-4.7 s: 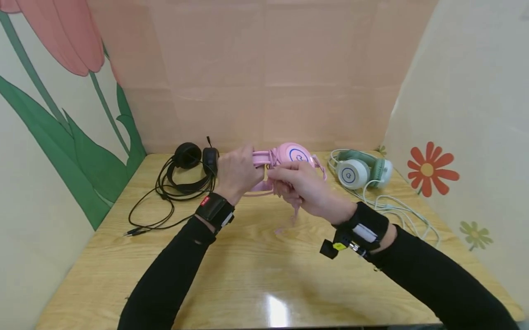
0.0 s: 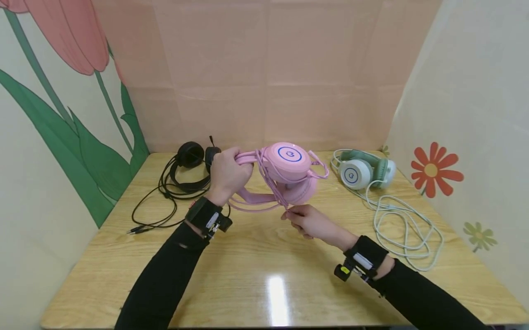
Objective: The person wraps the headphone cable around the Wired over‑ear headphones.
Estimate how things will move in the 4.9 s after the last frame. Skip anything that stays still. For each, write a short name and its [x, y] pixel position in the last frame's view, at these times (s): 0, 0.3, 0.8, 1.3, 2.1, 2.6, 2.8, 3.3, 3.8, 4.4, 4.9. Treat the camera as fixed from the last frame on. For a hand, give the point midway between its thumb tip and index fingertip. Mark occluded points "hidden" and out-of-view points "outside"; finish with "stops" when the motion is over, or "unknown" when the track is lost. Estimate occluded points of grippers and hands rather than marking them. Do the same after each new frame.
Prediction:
pink over-ear headphones: [277, 176] [278, 182] [278, 185] [279, 178] [278, 172] [284, 183] [287, 191] [290, 195] [286, 188] [282, 183] [282, 182]
left hand: [258, 165] [260, 169] [264, 173] [266, 179] [269, 184] [281, 192] [284, 198] [283, 208] [279, 201] [273, 189] [276, 198]
right hand: [299, 218] [301, 227] [299, 221] [309, 197] [309, 173] [317, 175] [318, 183] [326, 186] [322, 179] [311, 185] [307, 191]

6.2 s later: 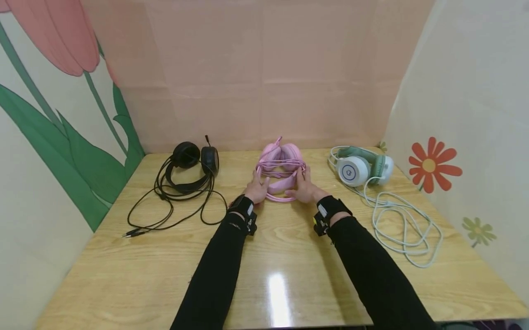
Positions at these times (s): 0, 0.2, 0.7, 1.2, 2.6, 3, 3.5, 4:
black over-ear headphones: [192, 168] [192, 168] [192, 168] [192, 168] [192, 164] [197, 158] [209, 156] [219, 152]
left hand: [275, 173] [275, 173] [250, 169] [224, 172] [223, 183] [223, 173] [218, 152] [222, 135]

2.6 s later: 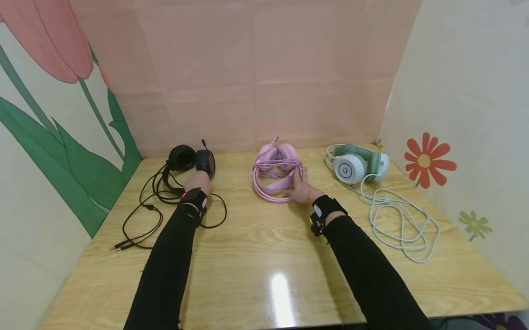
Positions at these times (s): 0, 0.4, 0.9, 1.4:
black over-ear headphones: [189, 167] [194, 160] [206, 158] [215, 154]
left hand: [220, 184] [220, 174] [214, 154] [218, 137]

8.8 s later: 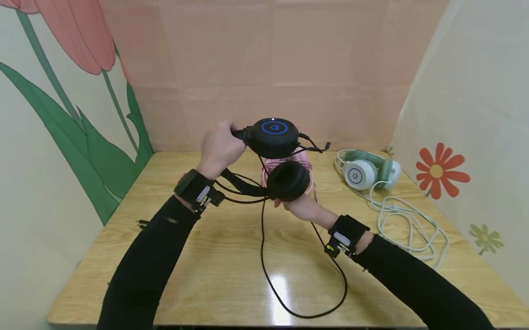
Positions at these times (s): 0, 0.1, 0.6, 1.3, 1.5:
black over-ear headphones: [266, 160] [266, 160] [265, 160] [272, 171] [272, 177]
left hand: [255, 137] [255, 138] [255, 140] [272, 154] [275, 160]
right hand: [290, 200] [289, 201] [289, 220] [285, 195] [284, 184]

